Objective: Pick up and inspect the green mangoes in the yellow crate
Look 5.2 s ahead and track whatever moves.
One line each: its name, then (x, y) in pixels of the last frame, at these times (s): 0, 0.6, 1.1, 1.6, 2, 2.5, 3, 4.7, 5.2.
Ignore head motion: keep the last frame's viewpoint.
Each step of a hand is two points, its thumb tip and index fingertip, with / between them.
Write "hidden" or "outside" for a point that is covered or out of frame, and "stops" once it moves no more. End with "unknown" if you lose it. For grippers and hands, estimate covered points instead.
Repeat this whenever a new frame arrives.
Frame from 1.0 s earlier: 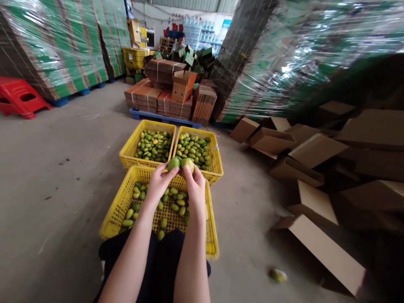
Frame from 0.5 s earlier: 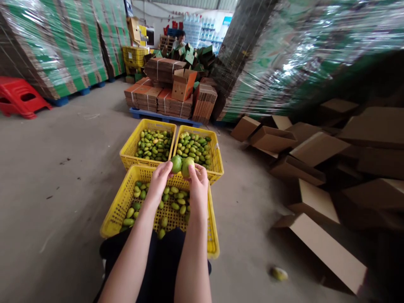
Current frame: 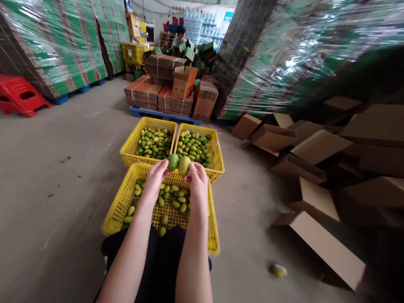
green mango: (173, 162) (173, 164) (173, 168) (173, 163) (175, 164) (170, 168) (168, 173) hidden hidden
yellow-green mango: (184, 166) (183, 170) (187, 169) (189, 164) (189, 165) (192, 172) (190, 176) (191, 201) (190, 223)
left hand: (170, 160)/(170, 160) (178, 164)/(178, 160) (171, 158)/(172, 166) (181, 169)/(173, 155) (181, 173)/(174, 152) (166, 160)/(178, 160) (164, 163)/(167, 156) (140, 138)/(142, 139) unknown
right hand: (191, 162)/(189, 165) (186, 163)/(182, 166) (194, 161)/(189, 168) (182, 167)/(193, 158) (183, 169)/(192, 158) (198, 163)/(192, 159) (197, 168)/(195, 162) (195, 187)/(195, 190) (190, 205)/(193, 206)

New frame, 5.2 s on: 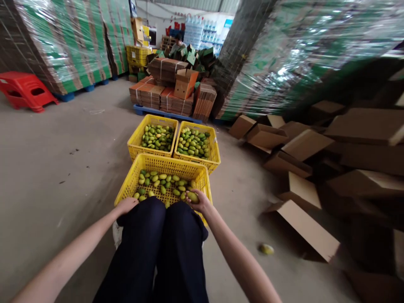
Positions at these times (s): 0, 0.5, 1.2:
right hand: (193, 183)/(195, 184) (199, 182)/(197, 179) (173, 216)/(171, 205)

